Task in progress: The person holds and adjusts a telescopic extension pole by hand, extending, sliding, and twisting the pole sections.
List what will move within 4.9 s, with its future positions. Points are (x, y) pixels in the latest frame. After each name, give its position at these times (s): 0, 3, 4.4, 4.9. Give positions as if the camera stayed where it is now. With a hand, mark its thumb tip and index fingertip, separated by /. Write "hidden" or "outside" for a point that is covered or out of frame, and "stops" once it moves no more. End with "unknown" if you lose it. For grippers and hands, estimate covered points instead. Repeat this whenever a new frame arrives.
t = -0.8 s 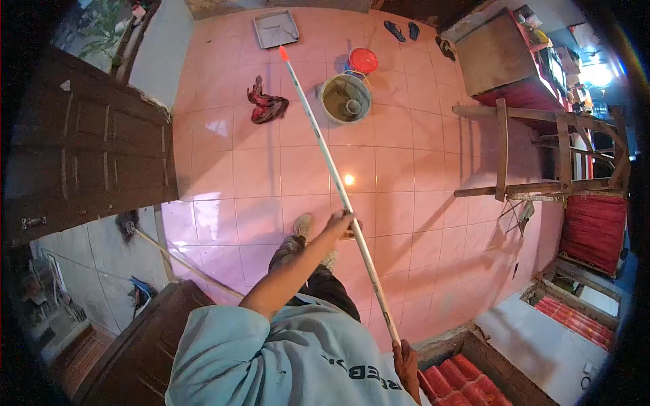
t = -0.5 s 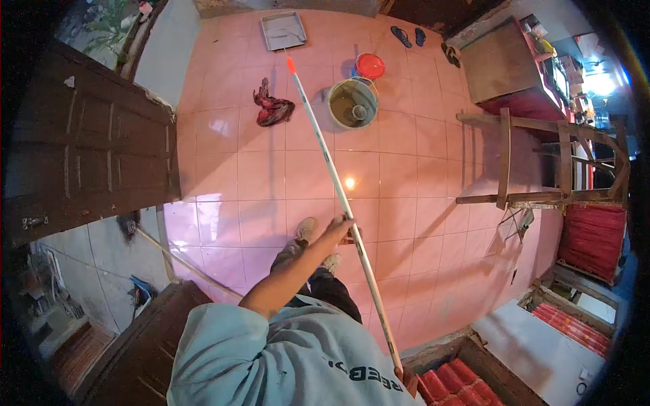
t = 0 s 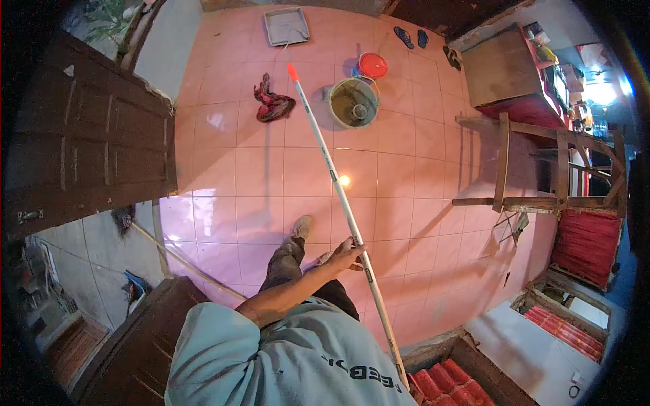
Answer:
right hand: (397, 387)/(406, 381) (325, 321)/(327, 311) (136, 18)/outside unknown

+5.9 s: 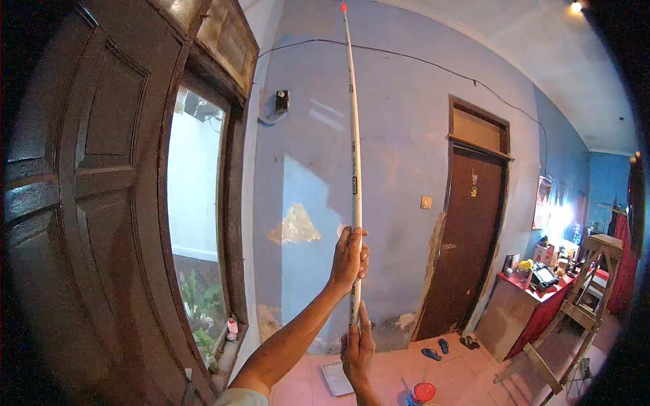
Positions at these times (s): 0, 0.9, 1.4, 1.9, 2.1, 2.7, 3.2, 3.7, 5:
white extension pole with paint roller: (356, 162) (336, 165) (333, 162) (337, 161) (334, 164) (335, 163) (340, 193) (340, 175) (344, 234)
left hand: (359, 230)/(366, 238) (316, 268)/(323, 263) (296, 286)/(305, 282) (299, 296)/(309, 293) (301, 298)/(312, 295) (303, 304)/(314, 301) (309, 315)/(318, 313) (308, 317)/(318, 315) (337, 376)/(340, 373)
right hand: (355, 326)/(362, 307) (333, 316)/(343, 298) (333, 303)/(341, 286) (337, 306)/(345, 288) (335, 312)/(343, 295) (336, 304)/(345, 286) (336, 353)/(343, 337) (339, 315)/(347, 298) outside/(338, 405)

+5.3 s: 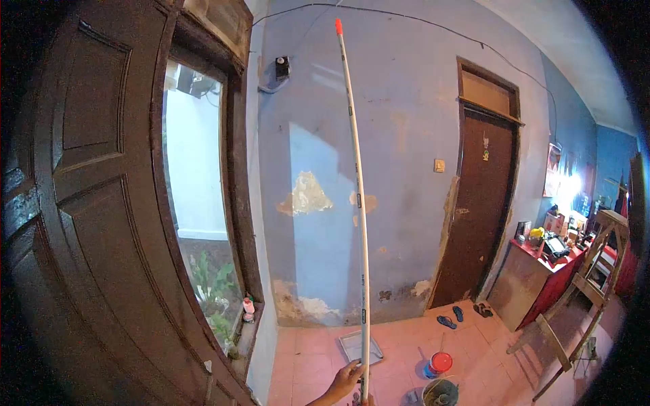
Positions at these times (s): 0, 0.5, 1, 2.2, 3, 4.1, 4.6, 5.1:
white extension pole with paint roller: (362, 208) (362, 188) (360, 157) (365, 170) (368, 193) (352, 200) (345, 188) (336, 156)
left hand: (363, 367)/(366, 363) (354, 349)/(360, 350) (332, 338)/(340, 332) (337, 330)/(345, 328) (371, 310)/(379, 311) (352, 322)/(361, 323) (320, 323)/(330, 320) (295, 328)/(309, 329)
right hand: (353, 405)/(366, 394) (360, 375)/(360, 369) (364, 319)/(360, 323) (372, 341)/(366, 348) (369, 397)/(363, 399) (354, 403)/(350, 404) (346, 377)/(341, 381) (339, 323)/(332, 331)

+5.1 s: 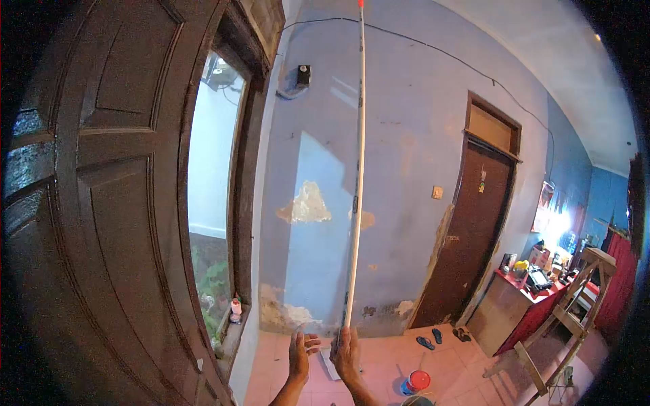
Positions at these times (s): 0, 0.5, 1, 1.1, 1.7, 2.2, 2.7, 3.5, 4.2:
white extension pole with paint roller: (361, 173) (364, 147) (363, 167) (361, 179) (361, 156) (351, 207) (360, 214) (373, 220) (376, 219)
left hand: (299, 332)/(310, 334) (296, 335)/(308, 337) (299, 337)/(305, 334) (302, 337)/(308, 334) (303, 337)/(312, 336) (320, 325)/(327, 325) (356, 333)/(359, 338) (374, 338)/(376, 340) (354, 342)/(354, 335)
right hand: (346, 329)/(337, 337) (357, 281)/(347, 293) (351, 326)/(345, 334) (349, 334)/(341, 343) (354, 301)/(344, 313) (336, 383)/(331, 387) outside (362, 404)/outside (364, 402)/outside

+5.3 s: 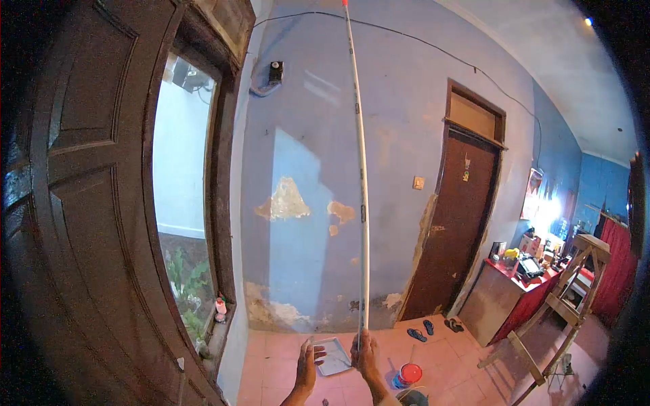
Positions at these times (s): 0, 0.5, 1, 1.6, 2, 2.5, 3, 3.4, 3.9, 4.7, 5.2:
white extension pole with paint roller: (363, 167) (369, 137) (372, 139) (366, 193) (359, 211) (373, 210) (375, 208) (373, 211) (375, 214) (376, 203) (368, 205)
left hand: (309, 345)/(311, 340) (300, 348)/(304, 341) (299, 347)/(303, 340) (322, 340)/(323, 336) (359, 327)/(361, 324) (382, 344)/(379, 334) (384, 348)/(379, 335) (384, 344)/(379, 331) (377, 353)/(372, 340) (359, 358)/(356, 349) (349, 362)/(349, 357)
right hand: (363, 333)/(357, 347) (379, 282)/(371, 301) (383, 279)/(375, 298) (371, 365)/(364, 375) (365, 397)/(357, 401) (367, 402)/(361, 401) (369, 401)/(363, 401) (371, 400)/(364, 402) (371, 400)/(363, 404) (374, 387)/(370, 395) (367, 387)/(359, 397)

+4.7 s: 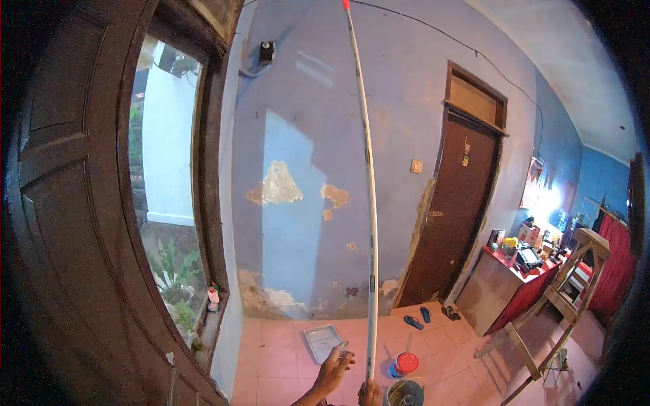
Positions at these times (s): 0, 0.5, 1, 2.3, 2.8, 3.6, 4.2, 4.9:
white extension pole with paint roller: (370, 188) (361, 190) (361, 171) (362, 129) (362, 110) (365, 107) (353, 169) (354, 184)
left hand: (349, 355)/(347, 344) (338, 359)/(339, 352) (318, 359)/(322, 351) (301, 356)/(307, 350) (297, 356)/(303, 349) (302, 358)/(309, 351) (298, 361)/(303, 353) (294, 360)/(299, 354)
right hand: (365, 383)/(362, 390) (358, 384)/(350, 393) (358, 360)/(350, 373) (369, 292)/(362, 310) (374, 261)/(368, 285) (379, 259)/(372, 282) (353, 350)/(350, 360) (342, 378)/(334, 385)

